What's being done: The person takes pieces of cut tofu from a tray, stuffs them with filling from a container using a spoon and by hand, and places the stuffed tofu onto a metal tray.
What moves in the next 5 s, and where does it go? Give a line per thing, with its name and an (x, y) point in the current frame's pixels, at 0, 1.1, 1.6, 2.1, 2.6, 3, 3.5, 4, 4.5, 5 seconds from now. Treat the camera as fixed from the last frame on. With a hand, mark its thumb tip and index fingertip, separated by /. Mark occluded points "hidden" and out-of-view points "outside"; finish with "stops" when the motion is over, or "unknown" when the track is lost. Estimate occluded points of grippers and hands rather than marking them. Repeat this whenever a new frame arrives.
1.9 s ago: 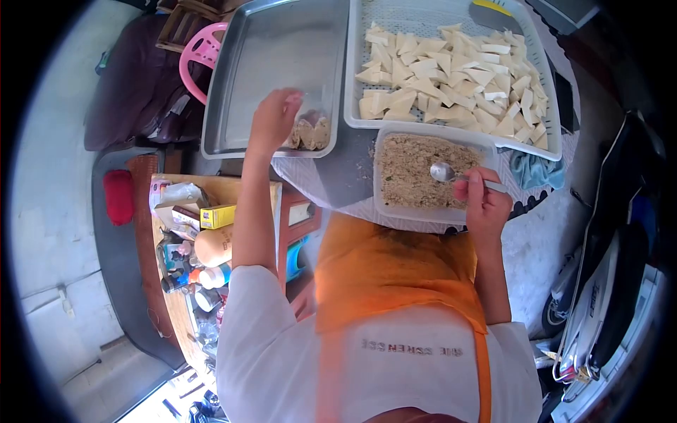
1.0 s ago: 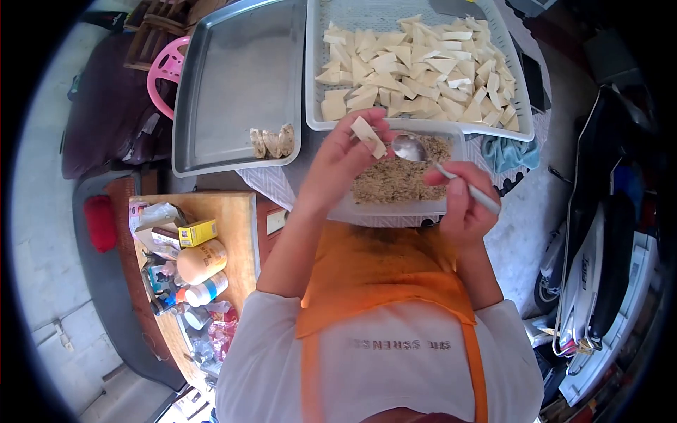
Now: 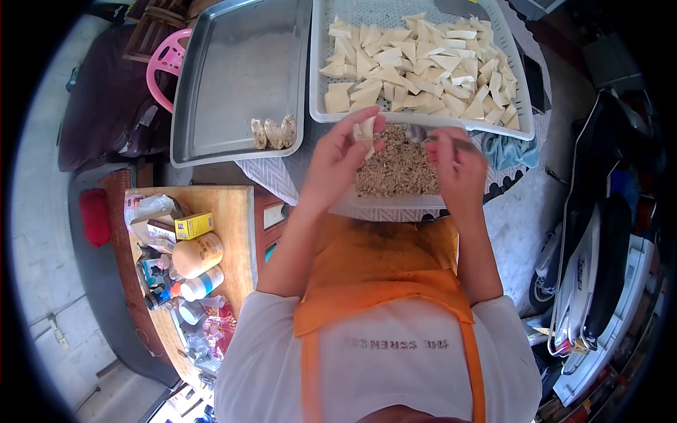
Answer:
metal spoon: (434, 137) (450, 161) (473, 157) (437, 165) (440, 159) (448, 159) (447, 161) (467, 157) (437, 156) (457, 152)
triangular tofu piece: (365, 135) (415, 156) (406, 154) (403, 149) (396, 148) (406, 159) (397, 159) (399, 156) (399, 161) (394, 155)
left hand: (367, 143)/(380, 112) (409, 159)/(422, 134) (412, 147)/(427, 138) (388, 126)/(418, 136) (382, 125)/(411, 135) (415, 137)/(409, 170) (397, 133)/(409, 158) (385, 125)/(419, 142) (382, 128)/(415, 140) (395, 127)/(412, 142)
right hand: (438, 140)/(430, 136) (437, 157)/(437, 156) (491, 150)/(480, 156) (458, 161)/(446, 162) (468, 149)/(453, 151) (464, 153)/(453, 155) (459, 154)/(449, 157) (487, 155)/(474, 153) (452, 151)/(442, 154) (480, 149)/(467, 148)

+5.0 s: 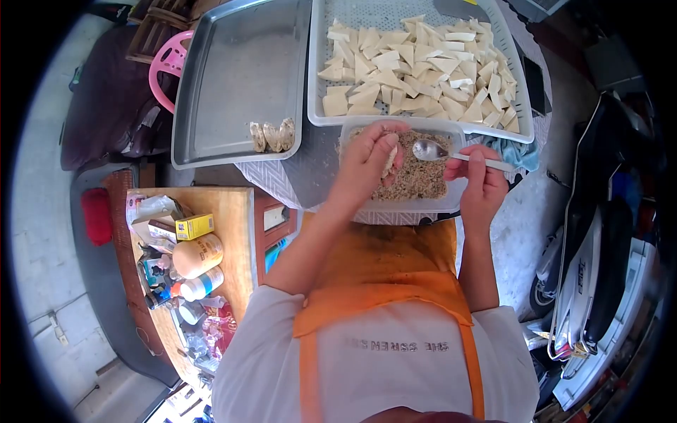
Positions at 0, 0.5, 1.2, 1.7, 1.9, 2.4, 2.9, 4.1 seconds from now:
metal spoon: (453, 155) (439, 161) (446, 157) (446, 161) (429, 163) (426, 166) (424, 168) (462, 157)
triangular tofu piece: (389, 159) (394, 168) (391, 155) (374, 149) (318, 139) (239, 131) (240, 138) (246, 138)
triangular tofu piece: (332, 72) (332, 72) (332, 72) (332, 72) (332, 72) (332, 72) (332, 72) (382, 133)
left hand: (390, 131)/(407, 145) (397, 136)/(401, 173) (376, 120)/(406, 141) (370, 121)/(386, 144) (301, 97)/(311, 119) (242, 120)/(244, 115) (236, 119)/(244, 118) (387, 130)/(401, 115)
right hand: (476, 153)/(463, 151) (453, 155)/(444, 158) (475, 157)/(458, 154) (465, 159)/(453, 158) (443, 161)/(438, 162) (435, 164)/(430, 166) (438, 161)/(428, 167) (482, 162)/(471, 156)

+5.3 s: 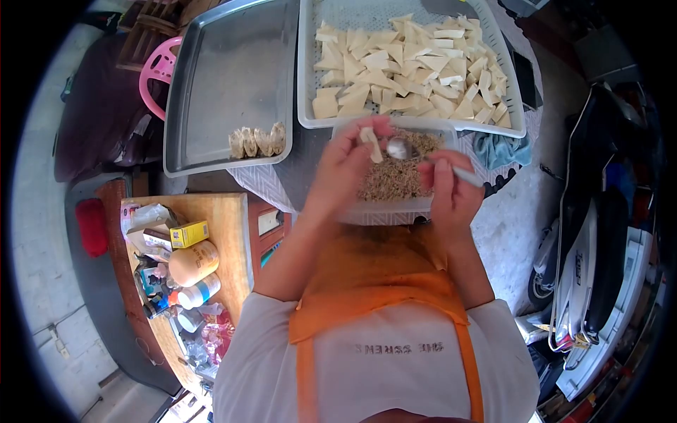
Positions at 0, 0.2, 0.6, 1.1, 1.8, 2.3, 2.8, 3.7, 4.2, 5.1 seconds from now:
metal spoon: (425, 160) (406, 159) (432, 160) (434, 163) (401, 160) (442, 160) (459, 165) (413, 147) (441, 155) (438, 161)
triangular tofu piece: (370, 144) (365, 141) (375, 145) (396, 152) (377, 152) (406, 160) (386, 152) (375, 143) hidden hidden
left hand: (369, 143)/(380, 121) (366, 146)/(378, 120) (374, 155)/(390, 125) (390, 161)/(407, 136) (374, 145)/(388, 135) (402, 153)/(411, 147) (394, 145)/(403, 139) (347, 119)/(386, 125) (384, 134)/(386, 168) (374, 127)/(379, 163)
right hand: (433, 163)/(426, 160) (396, 166)/(394, 170) (447, 151)/(431, 151) (422, 159)/(423, 156) (393, 167)/(391, 177) (448, 153)/(440, 154) (484, 156)/(469, 158) (437, 137)/(422, 141) (467, 152)/(455, 150) (444, 157)/(437, 156)

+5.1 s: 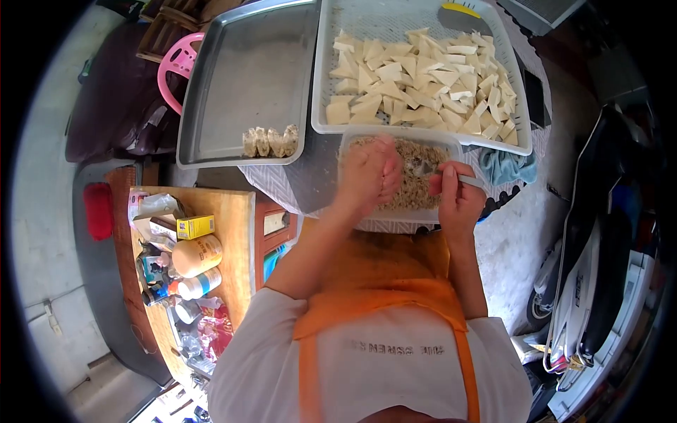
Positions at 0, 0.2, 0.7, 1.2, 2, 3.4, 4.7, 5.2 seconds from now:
metal spoon: (442, 172) (442, 176) (458, 171) (439, 170) (439, 174) (435, 172) (430, 175) (427, 174)
triangular tofu piece: hidden hidden (400, 162) (398, 164) (394, 167) (376, 171) hidden (231, 118)
left hand: (383, 136)/(385, 170) (387, 137)/(390, 171) (405, 169)/(408, 150) (380, 136)/(390, 160) (396, 142)/(411, 156) (376, 131)/(387, 153) (270, 82)/(277, 77) (229, 120)/(231, 106)
right hand: (448, 169)/(442, 168) (448, 171)/(440, 171) (477, 165)/(465, 165) (453, 166)/(445, 166) (446, 169)/(438, 171) (446, 167)/(438, 168) (441, 170)/(434, 172) (440, 170)/(433, 172)

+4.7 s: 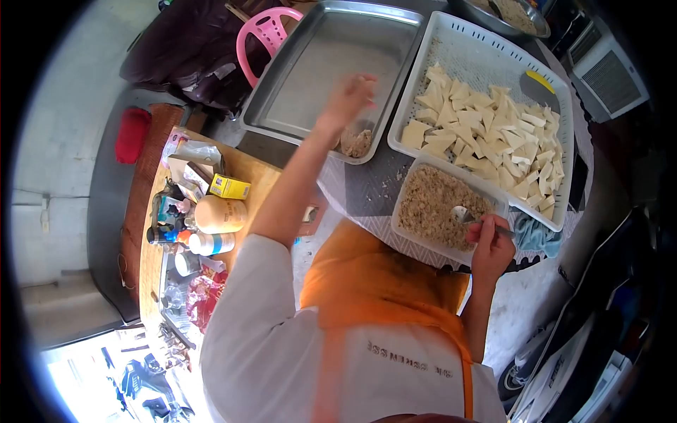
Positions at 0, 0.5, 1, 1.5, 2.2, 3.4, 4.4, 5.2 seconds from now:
metal spoon: (478, 221) (476, 219) (476, 220) (497, 224) (486, 217) (491, 215) (482, 218) (475, 217)
triangular tofu piece: (323, 130) (323, 130) (314, 119) (441, 158) (450, 206) hidden hidden (317, 126)
left hand: (369, 84)/(376, 82) (311, 102)/(317, 89) (316, 125)/(318, 112) (434, 139)/(456, 138) (452, 174)/(461, 196) (449, 167)/(456, 200) (448, 171)/(449, 197) (318, 122)/(325, 116)
right hand: (489, 219)/(482, 219) (488, 219)/(481, 219) (490, 221)/(482, 220) (515, 226)/(506, 223) (505, 217)/(494, 213) (502, 217)/(494, 215) (489, 216)/(483, 216) (485, 218)/(478, 218)

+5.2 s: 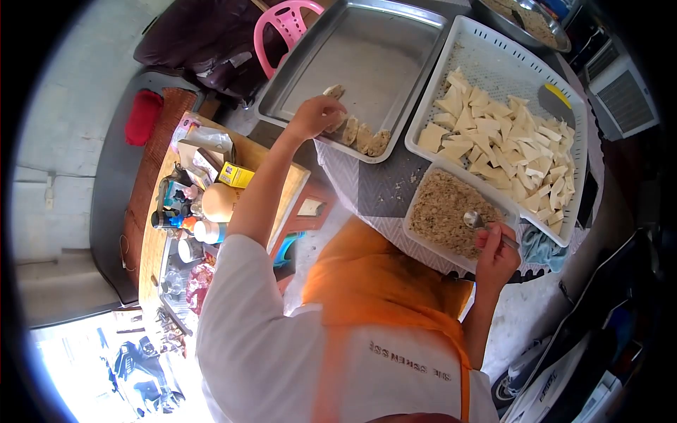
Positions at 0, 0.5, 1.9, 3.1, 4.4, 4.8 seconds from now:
metal spoon: (487, 226) (486, 227) (486, 228) (485, 227) (472, 218) hidden
triangular tofu piece: (334, 93) (334, 93) hidden (323, 90) (446, 128) hidden
left hand: (336, 117)/(342, 112) (337, 125)/(348, 115) (329, 65)/(333, 87) (320, 74)/(331, 76) (446, 108)/(456, 109) (461, 119)/(455, 152)
right hand: (497, 229)/(489, 228) (496, 228)/(488, 229) (496, 229)/(490, 227) (496, 229)/(489, 228) (482, 235)/(492, 222) (480, 234)/(488, 223)

